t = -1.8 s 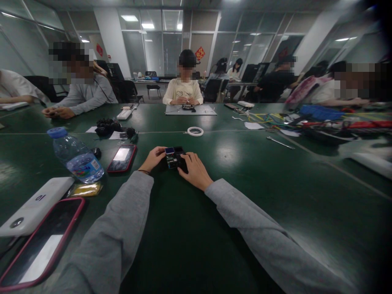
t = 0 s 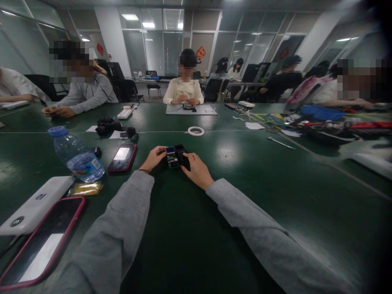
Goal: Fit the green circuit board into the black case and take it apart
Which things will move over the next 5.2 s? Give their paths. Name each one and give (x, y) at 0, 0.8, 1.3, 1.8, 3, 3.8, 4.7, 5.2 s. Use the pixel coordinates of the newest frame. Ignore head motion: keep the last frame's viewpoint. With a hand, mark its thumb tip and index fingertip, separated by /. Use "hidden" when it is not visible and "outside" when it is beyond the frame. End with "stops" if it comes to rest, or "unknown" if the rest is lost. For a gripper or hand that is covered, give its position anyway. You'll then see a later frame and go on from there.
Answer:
green circuit board with small screen: (172, 158) (172, 158) (172, 158) (172, 158) (171, 158) (171, 159) (276, 166) (313, 178)
right hand: (184, 166)/(184, 154) (181, 168)/(183, 156) (178, 170)/(182, 155) (181, 165)/(181, 154) (185, 163)/(185, 154) (169, 167)/(171, 155) (275, 173)/(280, 156) unknown

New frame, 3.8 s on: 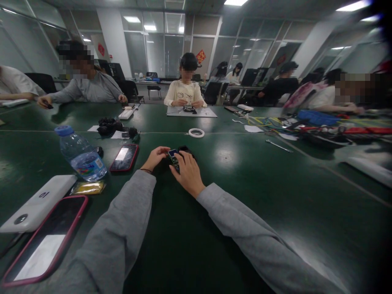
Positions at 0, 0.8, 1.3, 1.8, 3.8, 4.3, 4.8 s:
green circuit board with small screen: (175, 159) (275, 167) (309, 179) (361, 197) hidden hidden hidden
black plastic case: (186, 152) (186, 152) (186, 152) (186, 152) hidden hidden (306, 169)
right hand: (171, 167)/(174, 155) (273, 174)/(278, 159) unknown

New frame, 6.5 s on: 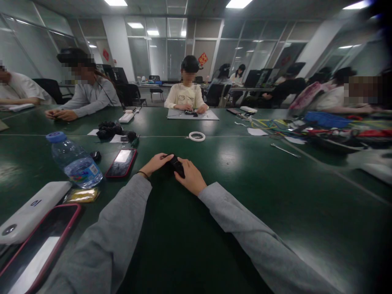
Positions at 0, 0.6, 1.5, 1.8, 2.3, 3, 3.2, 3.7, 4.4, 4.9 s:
black plastic case: (176, 165) (179, 161) stops
left hand: (173, 156)/(171, 158) (176, 153)/(172, 145) (179, 164)/(174, 151) (179, 165)/(174, 152) (179, 163)/(174, 151) (178, 160)/(174, 151) (178, 160)/(173, 150) (179, 161)/(173, 150) (180, 163)/(174, 151) (180, 165)/(176, 152)
right hand: (176, 173)/(177, 159) (182, 165)/(183, 155) stops

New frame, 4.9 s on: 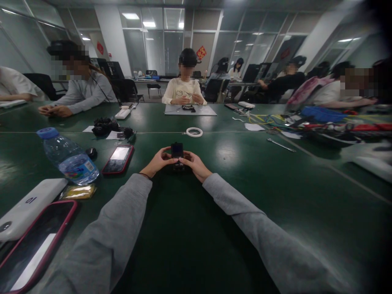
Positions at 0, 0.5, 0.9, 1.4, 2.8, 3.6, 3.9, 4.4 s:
right hand: (181, 160)/(181, 152) (181, 156)/(178, 154) (176, 160)/(175, 157) (175, 163)/(178, 151) (182, 158)/(183, 152) (187, 154)/(187, 151) (193, 151)/(190, 150) (184, 155)/(192, 148)

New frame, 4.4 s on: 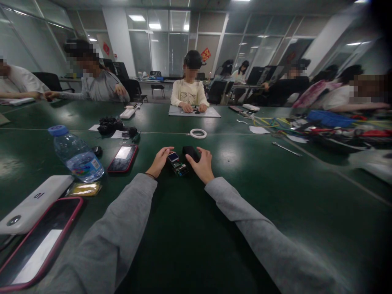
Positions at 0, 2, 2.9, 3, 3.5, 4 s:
green circuit board with small screen: (177, 163) (177, 164) (181, 161) (181, 160) (185, 161) (188, 159)
black plastic case: (192, 155) (385, 219) stops

